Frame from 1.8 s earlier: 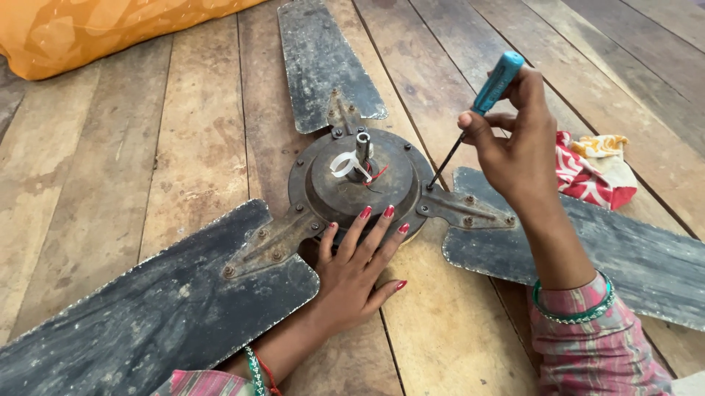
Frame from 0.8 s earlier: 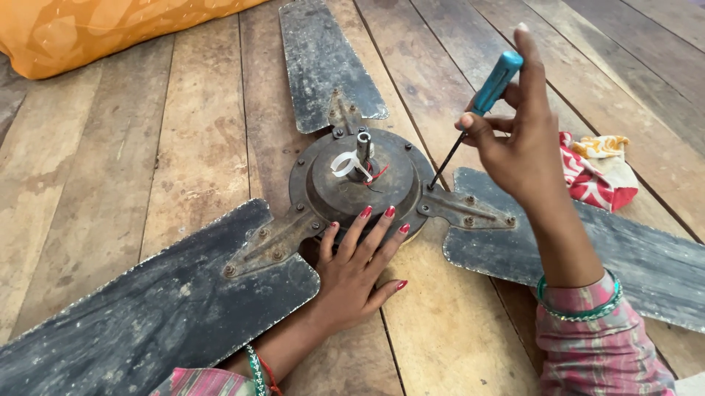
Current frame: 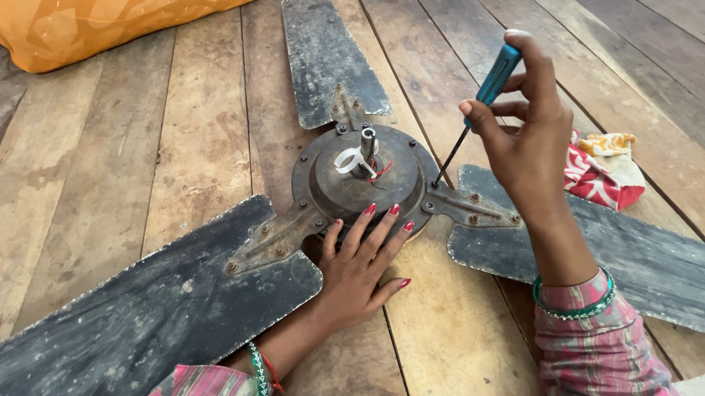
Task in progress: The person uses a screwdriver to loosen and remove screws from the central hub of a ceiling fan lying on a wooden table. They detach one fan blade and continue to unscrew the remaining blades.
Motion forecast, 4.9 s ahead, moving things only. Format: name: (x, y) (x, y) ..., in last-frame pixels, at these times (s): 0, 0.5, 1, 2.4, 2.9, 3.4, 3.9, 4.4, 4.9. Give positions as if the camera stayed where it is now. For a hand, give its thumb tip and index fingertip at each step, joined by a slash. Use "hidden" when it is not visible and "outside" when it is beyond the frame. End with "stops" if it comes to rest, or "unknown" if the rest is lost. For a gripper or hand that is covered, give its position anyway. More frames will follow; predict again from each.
blue-handled screwdriver: (483, 101) (484, 108) (479, 109) (486, 106) (486, 105) (483, 103) (485, 102) (482, 106) (454, 119)
right hand: (461, 105)/(509, 39) (471, 107)/(506, 54) (458, 117)/(500, 50) (489, 96)/(505, 43) (494, 83)/(532, 39) (482, 86)/(514, 49) (482, 86)/(515, 43) (476, 95)/(505, 50) (475, 108)/(509, 86)

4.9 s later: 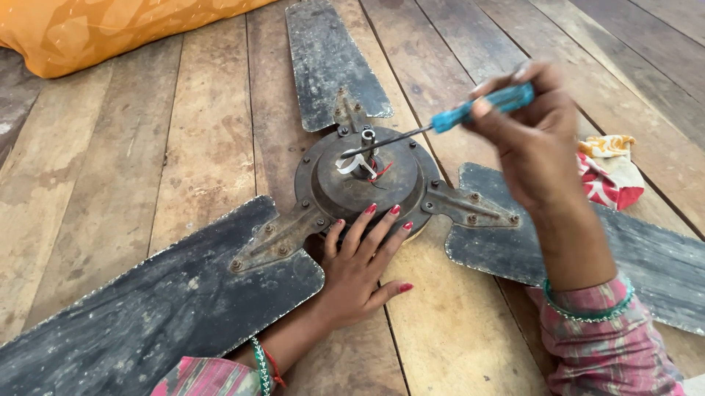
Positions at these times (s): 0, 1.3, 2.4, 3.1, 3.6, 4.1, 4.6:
blue-handled screwdriver: (454, 118) (358, 252) stops
left hand: (410, 283)/(405, 226) (381, 253)/(397, 226) stops
right hand: (474, 107)/(508, 85) (426, 175)/(444, 170) (435, 179)/(438, 170) (434, 182)/(439, 169) (442, 179)/(440, 173) (431, 178)/(449, 172) (430, 179)/(446, 170)

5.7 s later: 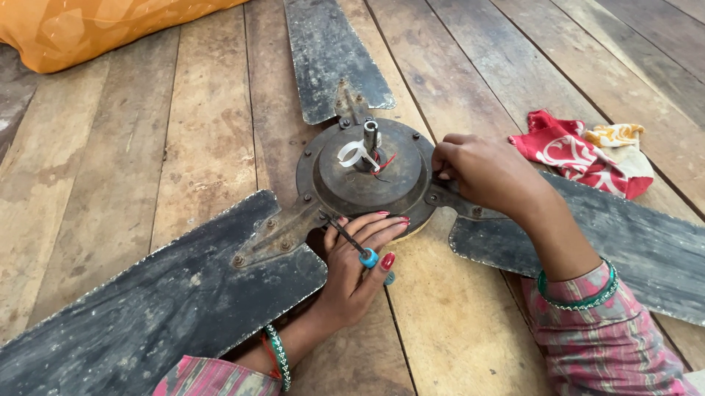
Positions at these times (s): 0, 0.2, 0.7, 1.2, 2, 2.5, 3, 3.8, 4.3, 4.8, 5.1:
left hand: (390, 254)/(403, 225) (389, 255)/(403, 225) (389, 255)/(402, 225) (389, 254)/(402, 224) (389, 257)/(401, 226) (389, 257)/(401, 225) (384, 260)/(398, 223) (384, 263)/(397, 221) (385, 259)/(396, 222) (379, 260)/(389, 223) (377, 260)/(387, 223)
right hand: (444, 175)/(442, 167) (435, 175)/(444, 165) (447, 176)/(439, 170) (431, 172)/(457, 170) (448, 174)/(434, 163) (438, 173)/(447, 169) (430, 224)/(423, 217) (401, 273)/(407, 276) (428, 236)/(423, 208) (519, 192)/(526, 183) (542, 261)/(515, 237)

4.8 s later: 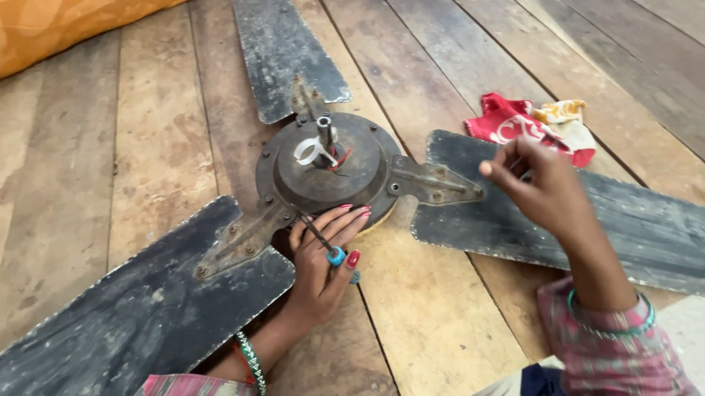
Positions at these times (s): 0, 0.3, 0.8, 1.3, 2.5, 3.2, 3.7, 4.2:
blue-handled screwdriver: (332, 251) (330, 251) (331, 253) (329, 254) (339, 250) (341, 247) (329, 245) (309, 233)
dark fan blade with bracket: (617, 225) (617, 225) (617, 225) (596, 229) (446, 112) (437, 148) (402, 163) (402, 163)
left hand: (357, 251)/(364, 215) (355, 251)/(362, 215) (355, 254)/(362, 217) (354, 254)/(361, 218) (363, 251)/(370, 213) (364, 249)/(371, 212) (354, 249)/(364, 211) (327, 234)/(338, 195)
right hand: (485, 176)/(491, 168) (510, 240)/(485, 219) (515, 261)/(479, 257) (510, 239)/(503, 227) (509, 162)/(494, 127) (488, 162)/(480, 140) (396, 210)/(397, 194) (349, 256)/(346, 223)

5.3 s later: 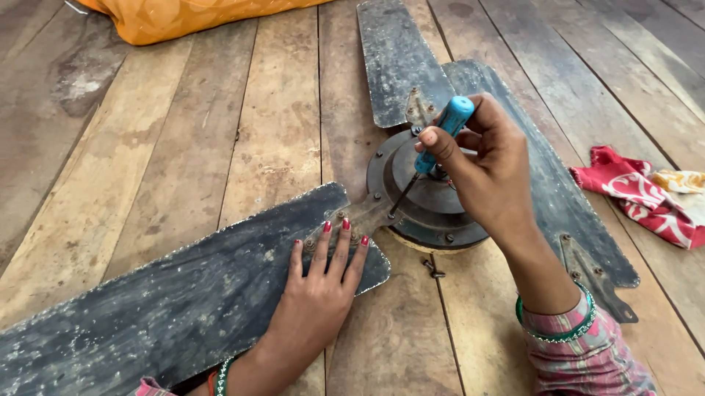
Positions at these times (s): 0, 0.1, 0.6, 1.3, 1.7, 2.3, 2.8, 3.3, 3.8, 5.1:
blue-handled screwdriver: (427, 161) (426, 160) (428, 161) (433, 169) (428, 162) (414, 157) (416, 153) (419, 153) (415, 160) (408, 163)
left hand: (345, 286)/(360, 241) (345, 285)/(360, 243) (345, 282)/(358, 243) (335, 277)/(357, 241) stops
right hand: (426, 132)/(443, 127) (425, 131)/(442, 126) (426, 133)/(442, 128) (443, 149)/(433, 135) (439, 141)/(428, 109) (410, 132)/(423, 80) (422, 131)/(418, 77) (420, 133)/(427, 78) (417, 136)/(423, 96) (403, 145)/(412, 94)

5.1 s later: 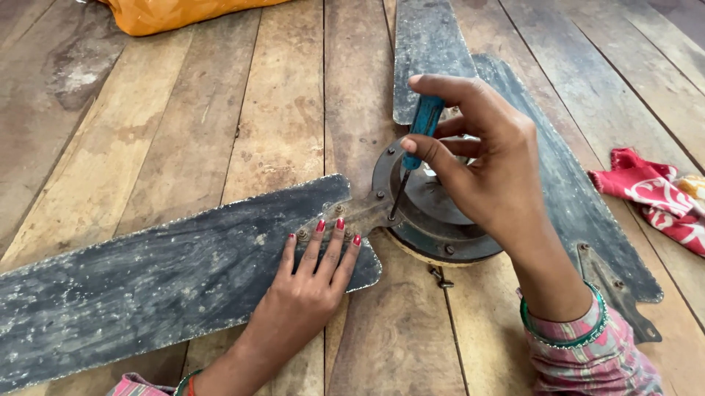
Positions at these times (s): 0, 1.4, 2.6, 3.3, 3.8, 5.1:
left hand: (331, 274)/(357, 242) (351, 287)/(353, 240) (331, 273)/(353, 240) stops
right hand: (408, 137)/(420, 83) (429, 131)/(427, 81) (425, 131)/(430, 94) (402, 134)/(416, 61) (402, 138)/(417, 91) (421, 134)/(412, 81)

